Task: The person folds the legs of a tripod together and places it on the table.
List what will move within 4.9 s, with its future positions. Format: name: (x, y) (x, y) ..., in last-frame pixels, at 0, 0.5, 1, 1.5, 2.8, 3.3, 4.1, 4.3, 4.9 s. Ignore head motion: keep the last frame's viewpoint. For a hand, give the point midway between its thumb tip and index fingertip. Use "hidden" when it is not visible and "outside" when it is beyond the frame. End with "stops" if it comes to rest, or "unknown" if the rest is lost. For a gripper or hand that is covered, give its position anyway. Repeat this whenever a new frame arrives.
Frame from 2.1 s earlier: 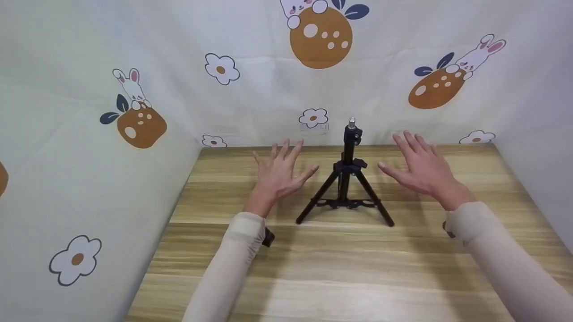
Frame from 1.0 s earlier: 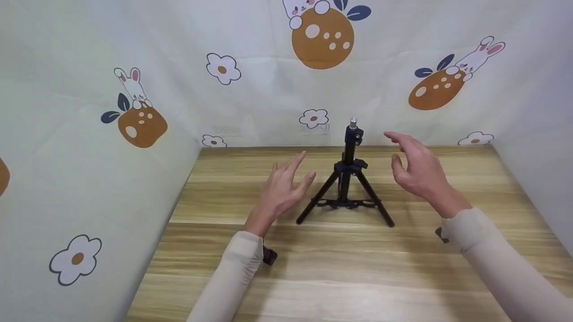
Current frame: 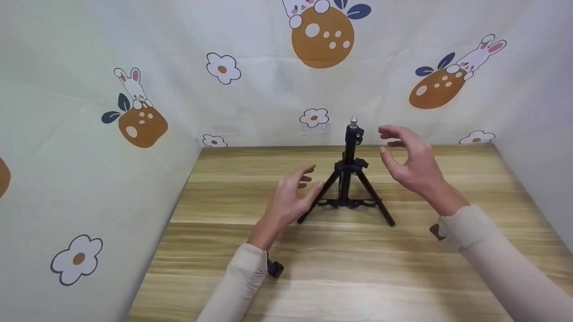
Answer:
left hand: (317, 177) (324, 188) (323, 191) (322, 195) (323, 193) (323, 193) (323, 191) stops
right hand: (376, 142) (370, 141) (363, 140) (355, 139) stops

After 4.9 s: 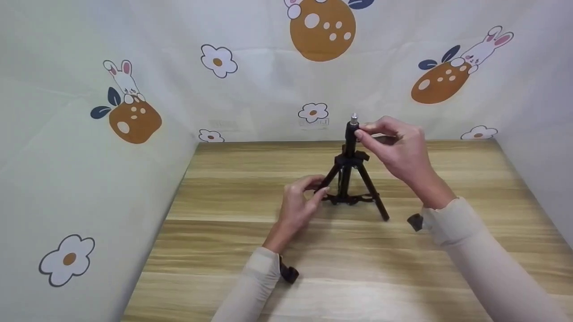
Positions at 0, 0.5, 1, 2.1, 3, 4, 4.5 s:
left hand: (324, 186) (326, 184) (327, 184) (330, 181) (331, 179) stops

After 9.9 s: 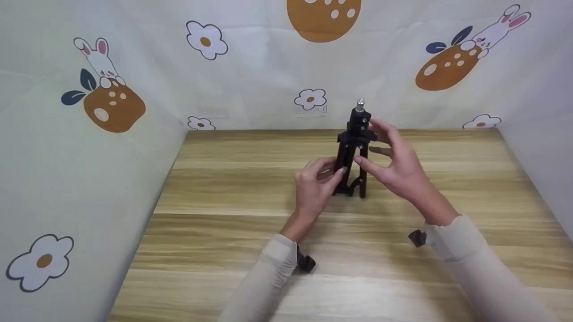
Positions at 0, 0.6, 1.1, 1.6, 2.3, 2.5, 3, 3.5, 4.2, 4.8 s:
right hand: (359, 143) (358, 168) (358, 171) (358, 172) (356, 171) (356, 170) (355, 170) (354, 172) (350, 179) (364, 160)

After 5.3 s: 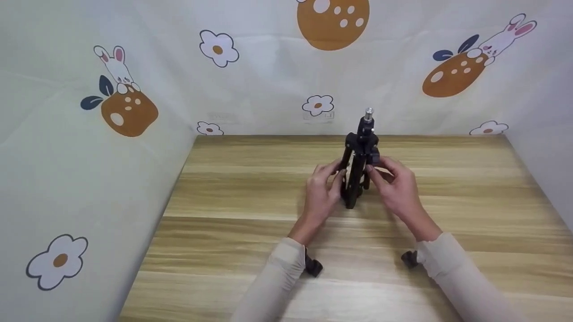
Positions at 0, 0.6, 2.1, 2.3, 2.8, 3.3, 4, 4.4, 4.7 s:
left hand: (341, 168) (344, 168) (353, 183) (354, 183) (353, 183) (354, 183) (354, 183) (352, 167) (357, 139)
right hand: (363, 166) (363, 167) (361, 170) (361, 171) (360, 172) (361, 173) (354, 191) stops

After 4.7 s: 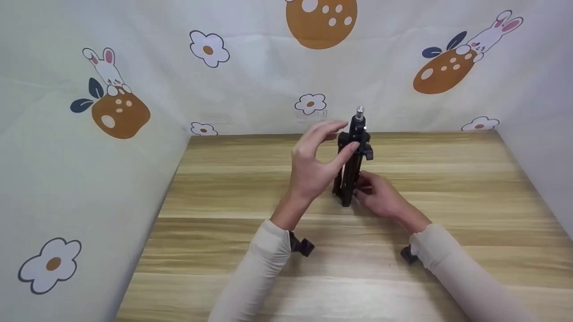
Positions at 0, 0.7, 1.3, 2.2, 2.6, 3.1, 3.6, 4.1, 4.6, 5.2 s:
black tripod: (352, 162) (352, 162) (349, 162) (336, 161) (332, 162) (331, 164) (329, 168) (329, 179) (330, 186) (329, 187)
left hand: (348, 137) (359, 120) (348, 122) (304, 128) (293, 136) (285, 142) (279, 153) (277, 172) (279, 185) (280, 186)
right hand: (348, 190) (348, 191) (347, 188) (356, 184) (361, 182) (367, 180) (372, 182) stops

